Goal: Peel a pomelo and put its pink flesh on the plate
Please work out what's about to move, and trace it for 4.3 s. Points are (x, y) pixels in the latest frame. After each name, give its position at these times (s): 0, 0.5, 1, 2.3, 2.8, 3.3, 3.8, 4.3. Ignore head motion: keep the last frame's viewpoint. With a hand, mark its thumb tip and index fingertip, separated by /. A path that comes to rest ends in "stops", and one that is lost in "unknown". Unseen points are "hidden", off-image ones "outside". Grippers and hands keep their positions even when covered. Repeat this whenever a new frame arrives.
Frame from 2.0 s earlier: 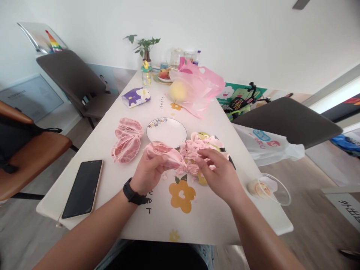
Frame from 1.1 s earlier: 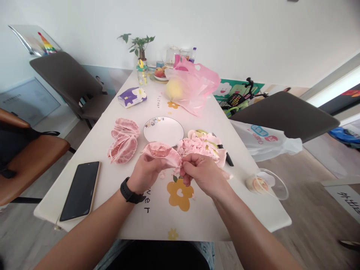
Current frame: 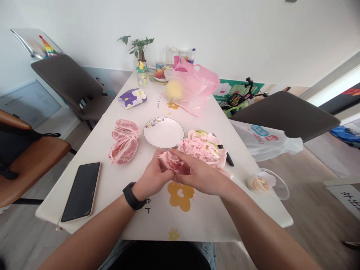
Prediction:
pink pomelo piece: (174, 163) (173, 166) (173, 168) (173, 168) (173, 171) (184, 172) (201, 168) (190, 174)
slim pomelo segment with membrane: hidden hidden hidden hidden hidden (166, 178) (135, 157) (129, 164)
left hand: (172, 173)/(171, 155) (172, 176)/(171, 162) (173, 179)/(171, 168) (172, 173)/(174, 164) (169, 179)/(172, 167) (170, 179)/(174, 167) (143, 160)/(142, 154) (132, 165)/(131, 161)
right hand: (173, 177)/(169, 150) (174, 181)/(168, 163) (174, 185)/(172, 169) (175, 168)/(171, 164) (174, 171)/(168, 167) (180, 168)/(173, 161) (195, 163)/(192, 151) (185, 171)/(182, 163)

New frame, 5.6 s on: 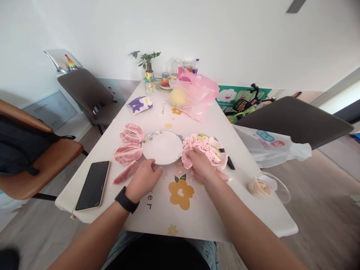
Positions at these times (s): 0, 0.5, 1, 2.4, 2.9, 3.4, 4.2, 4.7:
pink pomelo piece: (188, 160) (193, 167) (209, 163) (175, 155) (174, 156) (180, 155) (193, 154) (194, 158)
white plate with floral rim: (162, 147) (160, 154) stops
left hand: (159, 167)/(157, 165) (155, 176)/(153, 168) (185, 163)/(186, 162) (182, 158)/(180, 157) (177, 162)/(175, 162) (184, 154)/(182, 158) (196, 150)/(192, 154) unknown
right hand: (186, 154)/(188, 154) (189, 160)/(191, 165) (206, 153)/(203, 152) (176, 159)/(179, 159) (184, 151)/(186, 159) (190, 148)/(191, 157) (208, 154)/(205, 159) (212, 167)/(209, 174)

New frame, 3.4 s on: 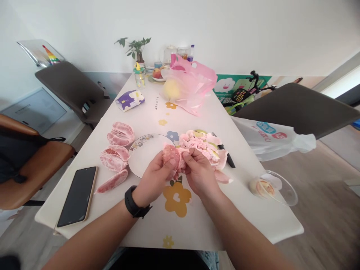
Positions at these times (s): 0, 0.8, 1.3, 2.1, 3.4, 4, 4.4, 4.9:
pink pomelo piece: (172, 159) (187, 156) (188, 161) (190, 169) (185, 171) (188, 173) (186, 171) (189, 171)
left hand: (176, 158)/(175, 162) (190, 152)/(186, 156) unknown
right hand: (183, 150)/(185, 159) (205, 156)/(201, 161) (209, 170)/(206, 177) (207, 161)/(199, 152) (198, 170)/(201, 177) (201, 171)/(204, 180) (199, 168)/(200, 174) (203, 167)/(203, 171)

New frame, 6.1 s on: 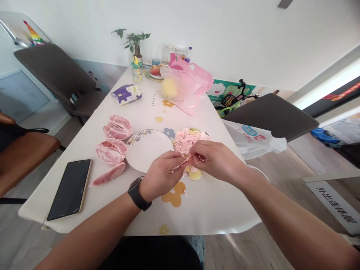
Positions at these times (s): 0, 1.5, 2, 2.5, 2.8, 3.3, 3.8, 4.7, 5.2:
pink pomelo piece: (183, 161) (184, 155) (188, 163) (187, 166) (186, 170) (187, 174) (186, 170) (192, 173) (187, 163)
left hand: (185, 165)/(190, 163) (181, 162)/(182, 153) (185, 169)/(190, 162) (184, 169)/(190, 164) (184, 173)/(191, 170) (183, 178)/(192, 179) (179, 172)/(187, 175) (189, 177)/(190, 171) (183, 168)/(183, 163)
right hand: (196, 155)/(198, 162) (194, 155)/(193, 156) (194, 155)/(195, 164) (193, 161)/(196, 168) (193, 165)/(200, 175) (201, 177)/(203, 184) (196, 168)/(200, 169) (198, 166)/(201, 168) (191, 155)/(193, 155)

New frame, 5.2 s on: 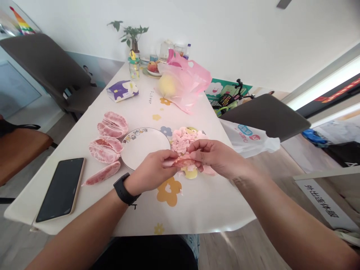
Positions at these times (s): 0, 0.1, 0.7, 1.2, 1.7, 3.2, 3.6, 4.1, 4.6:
pink pomelo piece: (183, 162) (180, 159) (155, 141) (149, 136) (150, 138) (150, 146) (150, 145) (148, 143) (142, 143)
left hand: (180, 167)/(180, 162) (179, 165)/(177, 159) (155, 148)/(153, 142) (149, 144)/(145, 136) (149, 145)/(147, 144) (144, 146)/(146, 148) (144, 139)/(144, 146) (144, 141)/(145, 145) (137, 140)/(136, 143)
right hand: (187, 154)/(190, 154) (188, 151)/(189, 149) (165, 139)/(166, 139) (157, 128)/(154, 133) (147, 139)/(152, 145) (153, 142)/(153, 147) (159, 136)/(156, 134) (143, 142)/(145, 146) (149, 145)/(147, 145)

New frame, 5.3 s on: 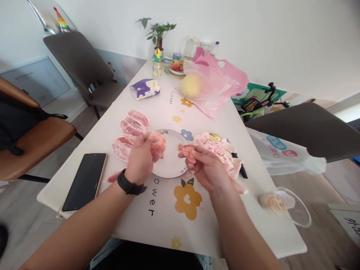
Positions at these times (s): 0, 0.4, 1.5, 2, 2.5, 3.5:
pink pomelo piece: (157, 144) (163, 148) (173, 153) (183, 158) hidden hidden
left hand: (156, 136)/(153, 139) (160, 136)/(160, 133) (176, 144)/(176, 151) (187, 164)/(184, 163) (184, 155)/(178, 163) (175, 153)/(176, 148)

